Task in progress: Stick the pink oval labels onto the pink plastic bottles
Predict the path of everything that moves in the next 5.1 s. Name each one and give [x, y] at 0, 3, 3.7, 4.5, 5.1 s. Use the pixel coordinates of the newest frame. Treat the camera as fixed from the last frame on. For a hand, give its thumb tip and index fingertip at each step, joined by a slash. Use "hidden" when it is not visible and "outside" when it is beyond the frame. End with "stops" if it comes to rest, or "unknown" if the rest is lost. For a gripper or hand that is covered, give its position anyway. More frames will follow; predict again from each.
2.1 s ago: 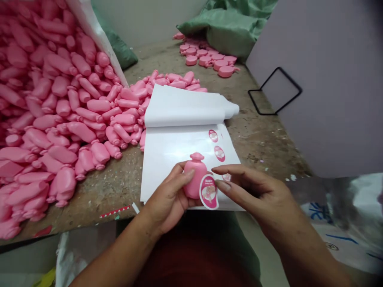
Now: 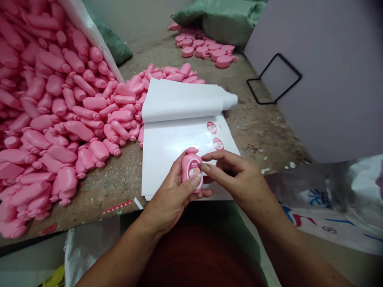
pink plastic bottle: [191, 170] [190, 152] [222, 163] [224, 161] [212, 154]
left hand: [204, 173]/[197, 151] [206, 163]/[202, 153] [209, 168]/[223, 150] [212, 167]/[225, 149] [216, 156]/[217, 151]

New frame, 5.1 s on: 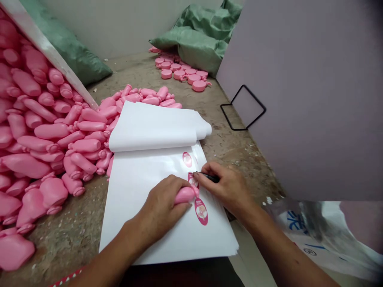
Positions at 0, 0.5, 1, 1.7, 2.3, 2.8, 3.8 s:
pink plastic bottle: [186, 195] [168, 178] [167, 175] [166, 175] [158, 206] [137, 233] [139, 232]
pink oval label: [193, 180] [193, 180] [193, 180] [192, 183] [173, 220] [147, 234] [144, 238]
black craft knife: [209, 176] [211, 178] [215, 178] [208, 178] [206, 205] [182, 219] [183, 219]
left hand: [188, 200]/[191, 191] [179, 180]/[171, 172] [178, 178]/[173, 168] [178, 178]/[173, 167] [147, 183]/[163, 179] [110, 209]/[150, 196] [120, 213]/[152, 199]
right hand: [197, 173]/[205, 180] [199, 177]/[205, 179] [200, 175]/[214, 183] [194, 177]/[206, 181] [177, 204]/[177, 190] [151, 219]/[157, 211] [150, 220]/[156, 211]

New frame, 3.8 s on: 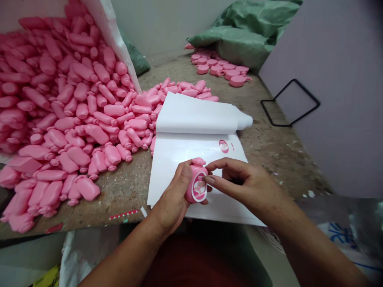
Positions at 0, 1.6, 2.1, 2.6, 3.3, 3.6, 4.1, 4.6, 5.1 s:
pink plastic bottle: [196, 182] [152, 222] hidden hidden hidden hidden hidden hidden hidden
pink plastic bottle: [88, 188] [88, 188] [84, 189] [160, 158] [224, 159] [226, 159] [226, 161] [222, 158] [207, 136]
pink oval label: [199, 187] [155, 223] hidden hidden hidden hidden hidden hidden hidden
pink oval label: [224, 146] [224, 146] [224, 146] [224, 146] [224, 146] [224, 146] [224, 146] [224, 147] [247, 155]
black craft knife: [233, 179] [221, 183] [238, 163] [249, 150] [243, 145] [243, 146] [241, 144] [242, 147] [282, 151]
left hand: [187, 161]/[202, 164] [148, 262]/[162, 202] [89, 186]/[88, 178] [168, 160]/[164, 151] [223, 161]/[233, 152] [224, 161]/[234, 152] [223, 162]/[232, 154] [222, 160]/[231, 157] [222, 136]/[216, 137]
right hand: [204, 175]/[203, 175] [198, 187]/[203, 175] unknown

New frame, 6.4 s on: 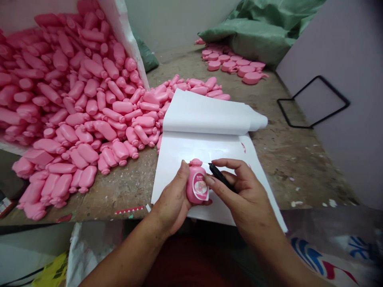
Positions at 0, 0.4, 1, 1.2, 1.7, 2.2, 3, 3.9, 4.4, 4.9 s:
pink plastic bottle: [196, 182] [196, 182] [195, 181] [195, 181] [194, 181] [194, 179] [195, 184] [128, 219] hidden hidden
pink plastic bottle: [87, 178] [87, 178] [87, 178] [87, 178] [87, 178] [87, 178] [87, 178] [87, 178] [77, 182] [153, 196]
pink oval label: [200, 187] [199, 186] [200, 186] [199, 185] [198, 185] [199, 185] [196, 185] [135, 224] hidden hidden
black craft knife: [221, 177] [220, 177] [218, 175] [219, 175] [219, 175] [218, 175] [230, 178] hidden hidden [274, 197]
left hand: [184, 158]/[202, 163] [185, 160]/[201, 163] [190, 163]/[200, 164] [186, 162]/[199, 162] [182, 159]/[199, 162] [203, 171]/[201, 164] [219, 205]/[198, 167] [136, 222]/[146, 207] [91, 174]/[90, 178] unknown
right hand: [205, 174]/[212, 164] [203, 175]/[211, 165] [203, 175]/[210, 162] [203, 174]/[210, 162] [202, 175]/[210, 162] [202, 173]/[208, 163] [211, 176]/[213, 174] unknown

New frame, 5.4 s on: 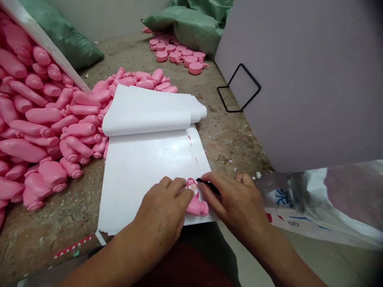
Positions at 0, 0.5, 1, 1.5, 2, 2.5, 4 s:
pink plastic bottle: [195, 206] [189, 202] [154, 167] [147, 210] [142, 211] [137, 215] [135, 208]
pink oval label: [193, 187] [192, 185] [190, 198] [166, 220] [147, 217] [148, 215] [146, 211]
black craft knife: [210, 186] [210, 184] [230, 233] [180, 215] [162, 212] [162, 208] [153, 203]
left hand: [174, 211]/[190, 197] [173, 207]/[191, 195] [167, 172]/[162, 163] [137, 189]/[154, 185] [121, 189]/[151, 188] [114, 199]/[148, 188] [142, 221]/[146, 185]
right hand: [202, 180]/[202, 186] [199, 180]/[199, 184] [201, 224]/[193, 199] [153, 216]/[166, 191] [137, 215]/[154, 192] [135, 213]/[154, 189] [134, 208]/[142, 190]

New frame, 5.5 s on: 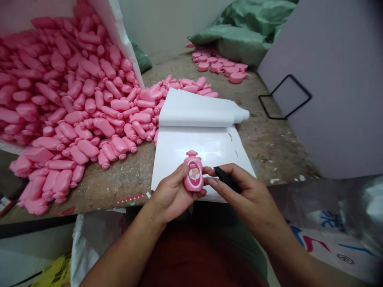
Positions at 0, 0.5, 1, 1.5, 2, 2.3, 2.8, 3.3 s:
pink oval label: [194, 175] [192, 173] [192, 173] [196, 176] [199, 176] [201, 175] [200, 167] [201, 169]
black craft knife: [227, 179] [226, 183] [225, 188] [225, 193] [224, 198] [219, 198] [231, 174] [235, 175]
right hand: [206, 177]/[207, 178] [208, 181]/[206, 179] [218, 189]/[205, 176] [210, 190]/[194, 182] [217, 188]/[200, 181] [222, 185]/[199, 181] [209, 170]/[204, 173] [207, 175]/[203, 167]

